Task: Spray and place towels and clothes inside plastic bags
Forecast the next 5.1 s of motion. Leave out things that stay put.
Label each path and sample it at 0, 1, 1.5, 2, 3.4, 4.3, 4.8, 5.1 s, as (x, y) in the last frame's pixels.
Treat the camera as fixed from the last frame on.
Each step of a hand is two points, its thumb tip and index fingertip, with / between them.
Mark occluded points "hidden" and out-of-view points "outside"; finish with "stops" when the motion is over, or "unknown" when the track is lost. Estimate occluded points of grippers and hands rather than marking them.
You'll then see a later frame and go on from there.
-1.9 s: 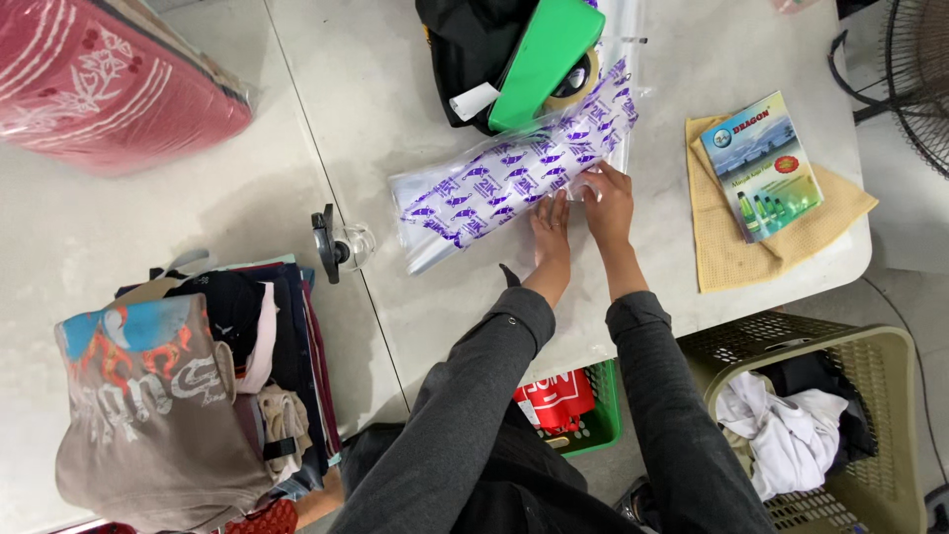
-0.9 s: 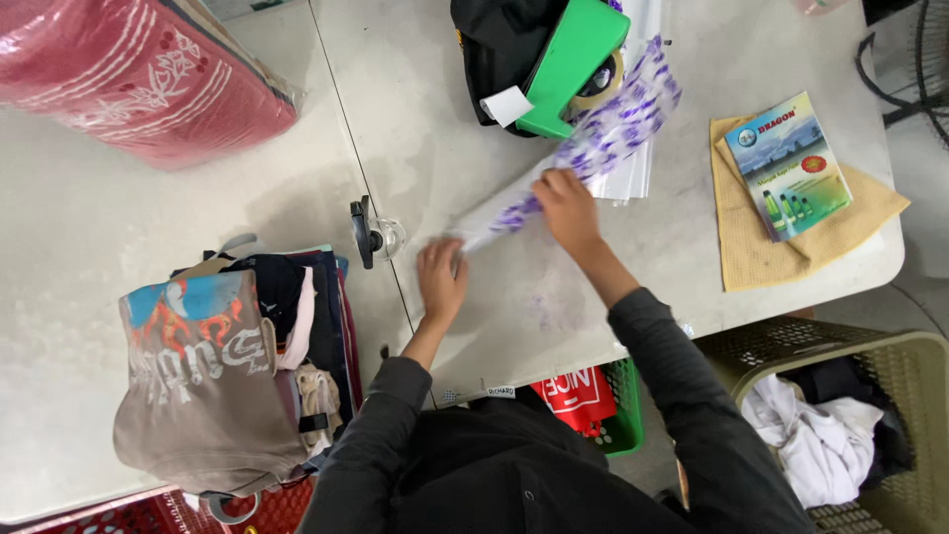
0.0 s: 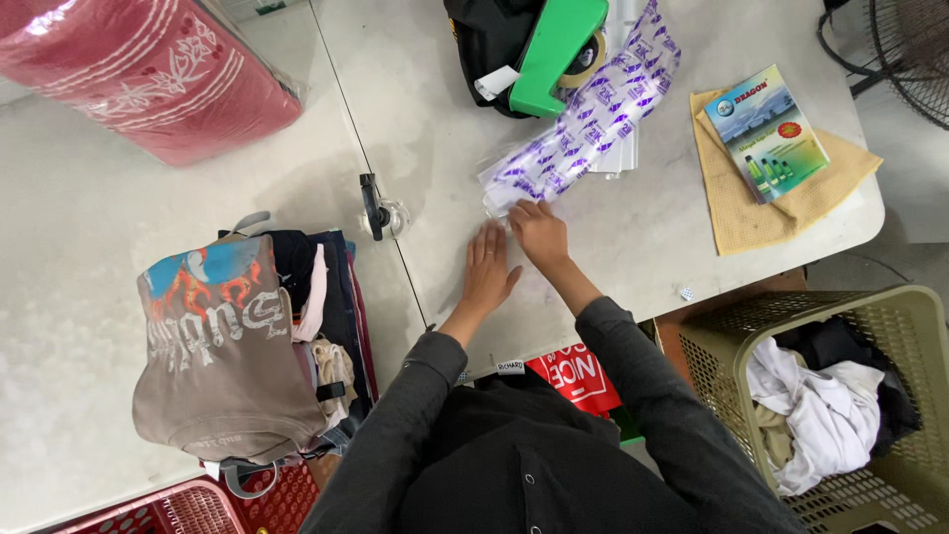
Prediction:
clear plastic bag: hidden (512, 229) (471, 259) (253, 379) outside outside outside outside
left hand: (520, 272)/(506, 236) (540, 207)/(549, 214) (434, 273)/(437, 266) outside/(64, 462) outside outside outside outside
right hand: (513, 227)/(514, 220) (502, 254)/(493, 255) (574, 205)/(577, 212) (435, 254)/(427, 253) (66, 390)/(31, 387) outside (39, 306)/(42, 294) (209, 214)/(184, 185)

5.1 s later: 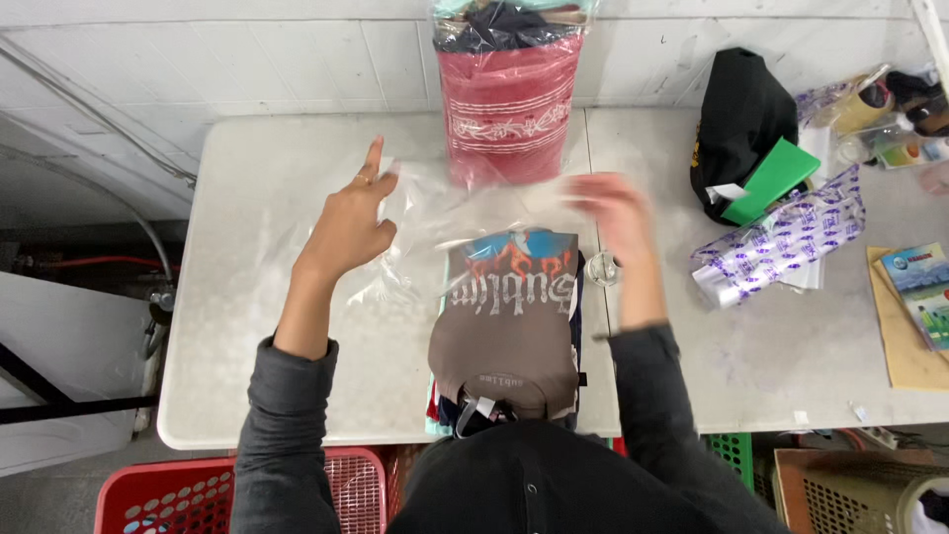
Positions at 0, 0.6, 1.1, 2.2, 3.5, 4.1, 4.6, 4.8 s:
clear plastic bag: (408, 237) (357, 141) (413, 196) (332, 132) (407, 183) (432, 143) (417, 169) (408, 194)
clear spray bottle with black trigger: (605, 267) (612, 250) (532, 228) (486, 239) (658, 245) stops
left hand: (384, 233)/(397, 184) (429, 201)/(462, 167) (452, 206)/(483, 153) (372, 197)/(391, 150) (433, 208)/(450, 162) (412, 211)/(438, 194) (403, 287)/(408, 285) (392, 290)/(392, 292)
right hand: (593, 205)/(584, 183) (608, 244)/(622, 213) (531, 235)/(498, 204) (465, 248)/(450, 236) (646, 244)/(671, 238) (498, 171)/(492, 157) (574, 206)/(573, 204) (587, 249)/(587, 253)

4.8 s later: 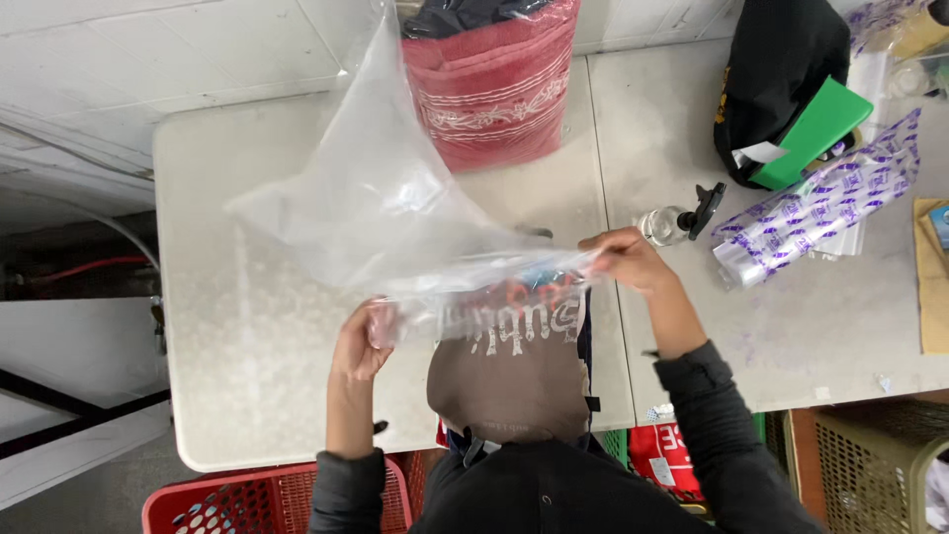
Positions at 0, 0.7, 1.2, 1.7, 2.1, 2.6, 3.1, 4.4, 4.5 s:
clear plastic bag: (383, 215) (460, 200) (465, 204) (502, 217) (501, 215) (499, 205) (498, 204) (491, 187) (491, 187)
stack of folded clothes with brown printed shirt: (512, 353) (512, 353) (512, 353) (512, 353) (516, 353) (502, 341) (504, 345) (507, 311) (506, 311)
left hand: (383, 315)/(383, 317) (455, 219)/(448, 220) (494, 265)/(470, 275) (443, 285)/(452, 305) (432, 317)/(443, 322) (431, 287)/(439, 285) (432, 310)/(431, 311) (511, 357)/(477, 290) (511, 355)/(475, 282)
right hand: (594, 267)/(594, 269) (573, 232)/(566, 229) (563, 240)/(555, 249) (587, 303)/(577, 312) (586, 289)/(572, 284) (579, 272)/(575, 272) (575, 277)/(574, 275) (506, 333)/(543, 279) (506, 334)/(551, 280)

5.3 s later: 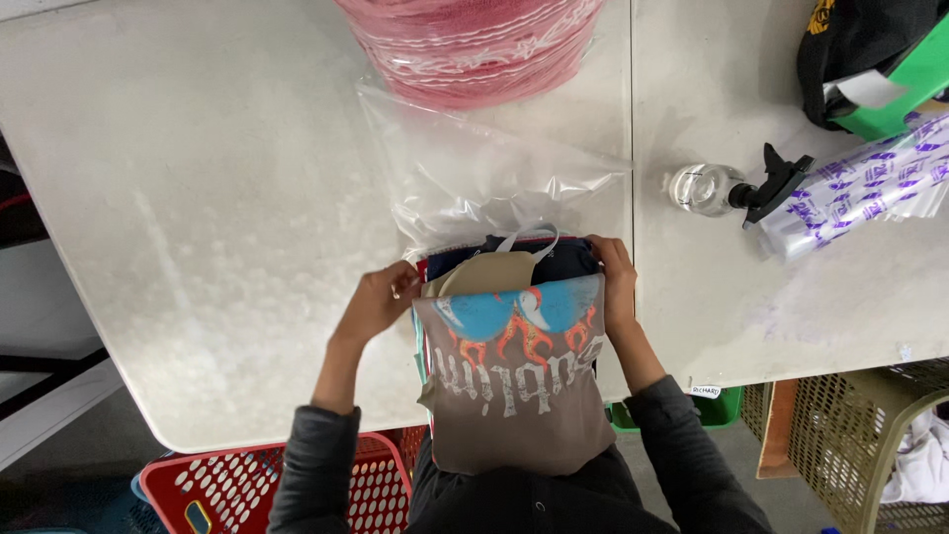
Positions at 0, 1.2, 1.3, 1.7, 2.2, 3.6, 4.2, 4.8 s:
clear plastic bag: (489, 175) (490, 179) (491, 176) (486, 171) (490, 172) (490, 194) (495, 192) (504, 200)
left hand: (422, 300)/(416, 290) (462, 279)/(447, 276) (466, 281)/(447, 274) (480, 254)/(467, 250) (485, 279)/(468, 268) (453, 336)/(468, 313) (448, 321)/(463, 324) (514, 352)/(480, 346)
right hand: (590, 269)/(586, 244) (565, 264)/(589, 262) (569, 258)/(589, 275) (546, 246)/(556, 237) (532, 266)/(552, 256) (552, 326)/(554, 306) (562, 325)/(562, 317) (544, 349)/(571, 327)

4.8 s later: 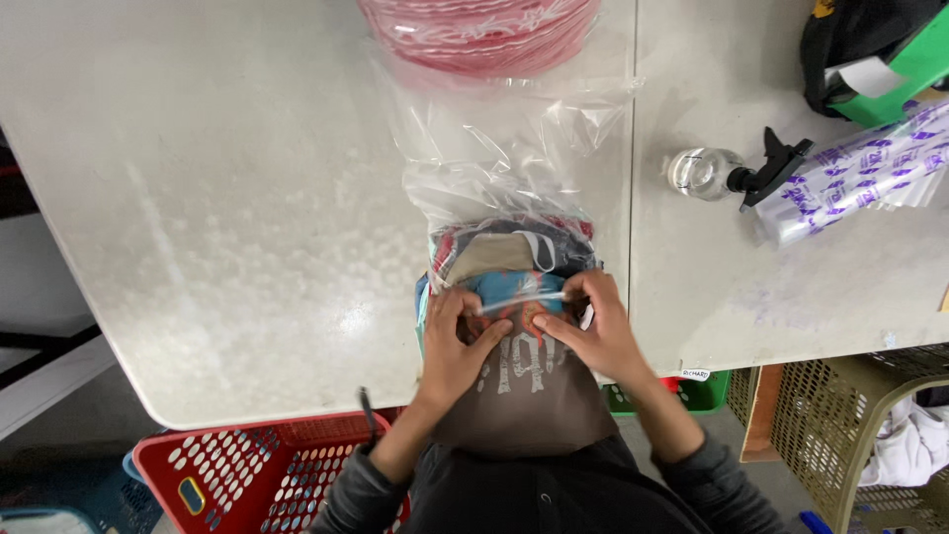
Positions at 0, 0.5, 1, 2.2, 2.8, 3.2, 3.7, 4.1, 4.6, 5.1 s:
clear plastic bag: (504, 175) (504, 190) (512, 199) (510, 195) (517, 180) (515, 182) (512, 179) (507, 198) (505, 194) (515, 210)
stack of folded clothes with brown printed shirt: (515, 338) (512, 339) (519, 339) (513, 333) (519, 318) (519, 319) (514, 316) (509, 339) (507, 329) (516, 337)
left hand: (511, 329)/(477, 322) (500, 337)/(481, 335) (477, 351)/(482, 363) (435, 296)/(434, 294) (428, 298)/(432, 292) (428, 303)/(422, 285) (431, 289)/(435, 281) (423, 323)/(427, 303) (427, 338)/(431, 334) (476, 357)/(450, 360)
right hand: (540, 326)/(567, 305) (539, 334)/(564, 325) (559, 328)/(566, 351) (576, 271)/(574, 265) (600, 266)/(586, 272) (600, 263)/(591, 258) (570, 278)/(569, 276) (577, 307)/(574, 292) (580, 286)/(579, 290) (570, 320)/(587, 330)

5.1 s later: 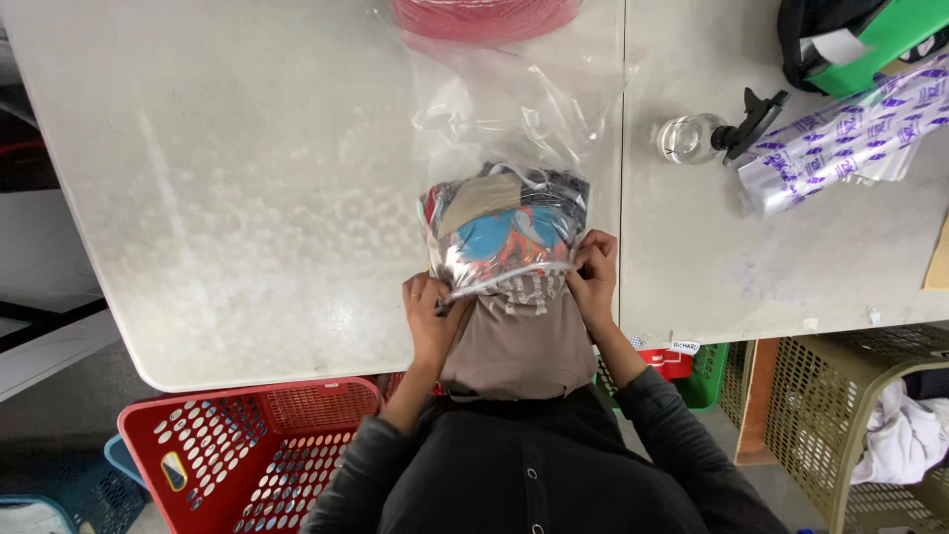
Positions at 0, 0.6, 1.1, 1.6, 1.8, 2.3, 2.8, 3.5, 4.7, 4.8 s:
clear plastic bag: (512, 156) (515, 158) (513, 170) (515, 178) (511, 169) (507, 182) (505, 173) (502, 189) (481, 191) (489, 192)
stack of folded clothes with brown printed shirt: (510, 285) (508, 285) (507, 290) (504, 293) (503, 286) (501, 287) (496, 280) (498, 288) (482, 276) (486, 276)
left hand: (470, 303)/(445, 304) (490, 317)/(460, 304) (483, 378)/(464, 328) (458, 344)/(430, 296) (409, 237)/(402, 220) (450, 282)/(427, 247) (461, 261)/(402, 214) (429, 243)/(419, 231) (441, 252)/(391, 207) (440, 244)/(396, 198)
right hand: (562, 265)/(579, 276) (535, 290)/(568, 293) (532, 336)/(559, 308) (563, 323)/(576, 303) (602, 221)/(589, 218) (565, 226)/(551, 224) (512, 251)/(586, 191) (573, 185)/(567, 195) (514, 246)/(527, 196) (465, 271)/(452, 228)

